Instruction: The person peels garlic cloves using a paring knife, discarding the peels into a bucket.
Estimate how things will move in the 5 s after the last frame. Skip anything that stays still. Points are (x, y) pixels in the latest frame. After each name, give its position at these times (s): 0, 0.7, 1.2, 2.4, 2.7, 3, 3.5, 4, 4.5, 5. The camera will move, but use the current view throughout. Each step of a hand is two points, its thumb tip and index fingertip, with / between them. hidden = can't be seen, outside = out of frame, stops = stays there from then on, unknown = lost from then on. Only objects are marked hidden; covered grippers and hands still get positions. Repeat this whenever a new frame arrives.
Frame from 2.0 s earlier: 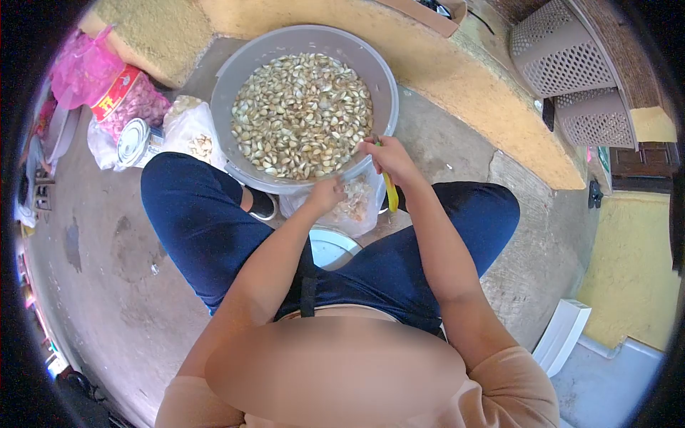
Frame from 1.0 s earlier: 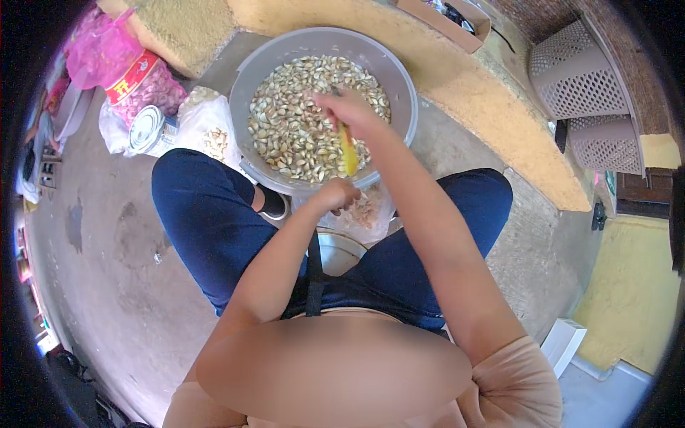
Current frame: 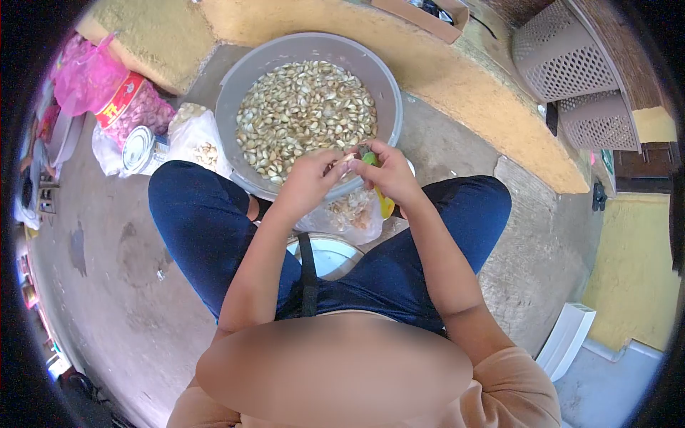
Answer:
yellow-green utility knife: (378, 182) (368, 167) (362, 165) (383, 180) (379, 184) (378, 188) (376, 171) (377, 190) (389, 185) (379, 199)
small garlic clove: (350, 159) (338, 156) (339, 156) (350, 150) (349, 147) (350, 148) (352, 152) (357, 155) (364, 156) (354, 155)
right hand: (351, 163)/(352, 156) (345, 165)/(359, 164) (345, 167)/(360, 170) (356, 157)/(358, 150) (356, 156)/(356, 150) (356, 155)/(354, 148) (356, 165)/(359, 151) (363, 157)/(360, 154) (369, 160)/(368, 155) (364, 158)/(361, 158)

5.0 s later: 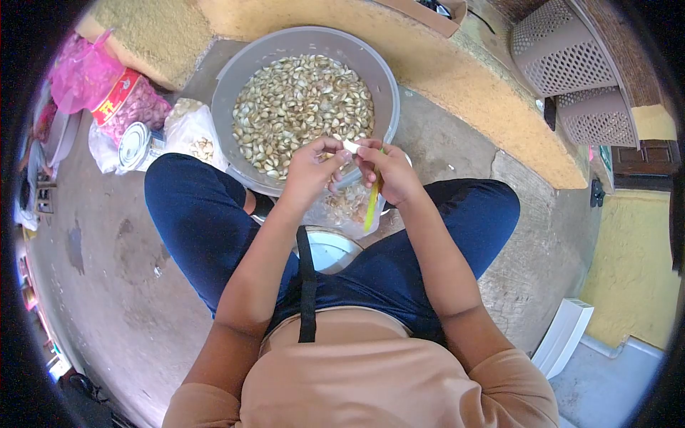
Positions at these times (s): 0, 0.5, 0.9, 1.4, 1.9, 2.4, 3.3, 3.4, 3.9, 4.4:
yellow-green utility knife: (376, 190) (371, 197) (378, 177) (377, 179) (375, 188) (376, 195) (386, 185) (387, 185) (384, 190) (269, 147)
small garlic clove: (351, 147) (354, 152) (349, 151) (351, 152) (347, 155) (351, 159) (362, 152) (362, 151) (359, 162) hidden
left hand: (348, 154)/(345, 152) (340, 153)/(340, 154) (340, 155)/(340, 149) (341, 161)/(340, 161) (345, 165)/(344, 166) (346, 168)/(346, 168) (351, 200)/(344, 196) (351, 199)/(343, 196) (343, 195)/(345, 200) (350, 195)/(351, 190)
right hand: (361, 149)/(358, 150) (360, 149)/(355, 155) (356, 155)/(356, 151) (354, 157)/(355, 146) (352, 158)/(348, 151) (353, 167)/(352, 163) (369, 155)/(368, 154) (369, 154)/(368, 153) (362, 161)/(365, 164) (222, 123)/(235, 124)

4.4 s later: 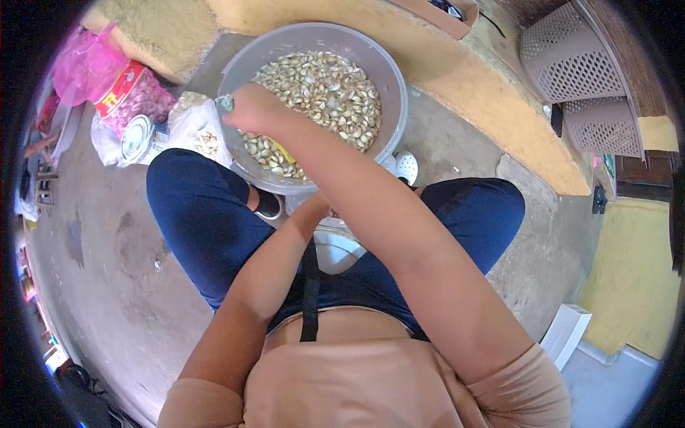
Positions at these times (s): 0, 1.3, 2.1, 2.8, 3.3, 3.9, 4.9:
yellow-green utility knife: (276, 146) (378, 176) (375, 145) (372, 143) (372, 140) (371, 155) (390, 161)
left hand: (356, 196)/(357, 191) (341, 142)/(342, 130) (347, 145)/(352, 127) (343, 148)/(348, 129) (350, 147)/(353, 138) (331, 132)/(344, 139) (335, 134)/(340, 131)
right hand: (228, 120)/(242, 121) (352, 140)/(351, 141) (356, 144)/(367, 146) (353, 140)/(365, 156) (357, 143)/(367, 152) (353, 159)/(370, 157) (362, 151)/(367, 145)

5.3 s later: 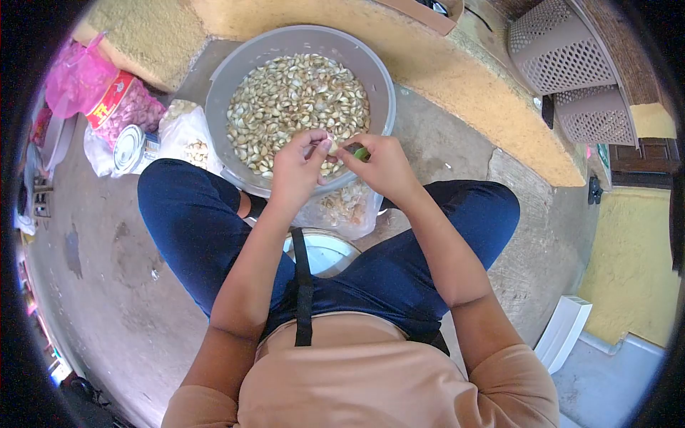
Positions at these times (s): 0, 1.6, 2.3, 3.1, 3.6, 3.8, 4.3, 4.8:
yellow-green utility knife: (363, 155) (383, 151) (367, 149) (373, 145) (359, 151) (357, 149) (352, 149) (361, 144)
right hand: (338, 158)/(346, 149) (344, 159)/(335, 133) (345, 152)/(340, 137) (344, 153)/(347, 141) (344, 146)/(349, 142) (342, 148)/(346, 142) (340, 149)/(346, 141) (344, 142)/(348, 142)

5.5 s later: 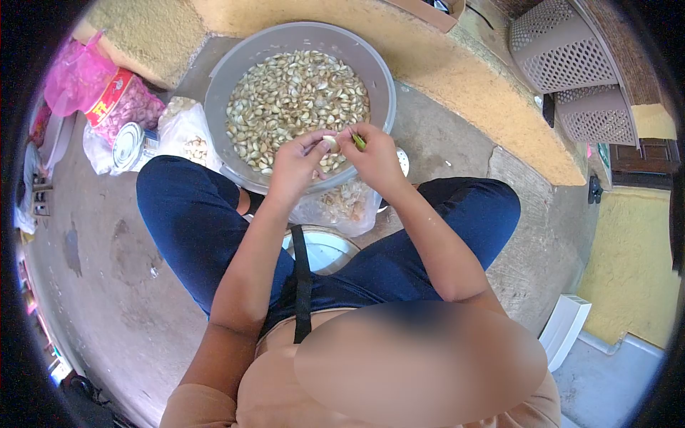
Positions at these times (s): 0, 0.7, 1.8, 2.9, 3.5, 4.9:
yellow-green utility knife: (360, 141) (368, 144) (365, 150) (368, 179) (357, 174) (365, 145)
plump garlic clove: (331, 142) (311, 132) (333, 150) (320, 148) hidden (307, 130)
left hand: (329, 143)/(334, 134) (303, 129)/(315, 123) (328, 148)/(338, 140) (319, 146)/(320, 139) (295, 139)/(300, 138) (303, 134)/(306, 125)
right hand: (342, 140)/(346, 136) (349, 143)/(353, 143) (347, 152)/(348, 146) (336, 155)/(337, 160) (350, 181)/(362, 187) (337, 129)/(336, 134)

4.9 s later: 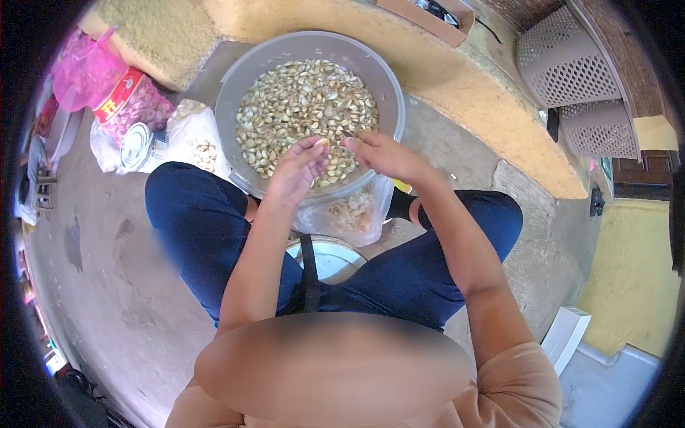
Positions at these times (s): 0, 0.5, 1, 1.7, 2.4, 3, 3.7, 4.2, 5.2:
yellow-green utility knife: (377, 160) (376, 163) (374, 171) (388, 176) (395, 171) (395, 171) (394, 169) (385, 170) (398, 158)
plump garlic clove: (321, 143) (338, 153) (343, 156) (360, 152) (367, 148) (366, 150) (365, 149) (355, 150) (364, 132)
left hand: (317, 147)/(320, 138) (332, 149)/(329, 147) (336, 149)/(334, 151) (352, 205)/(357, 200) (359, 188)/(352, 184) (350, 221)/(350, 211) (355, 209)/(357, 204) (370, 202)/(372, 207) (368, 171)/(367, 178)
right hand: (351, 144)/(349, 148) (351, 156)/(353, 140) (344, 168)/(350, 157) (364, 156)/(358, 144) (371, 151)/(365, 141) (370, 155)/(366, 144) (366, 153)/(366, 144) (356, 151)/(354, 142) (368, 132)/(361, 124)

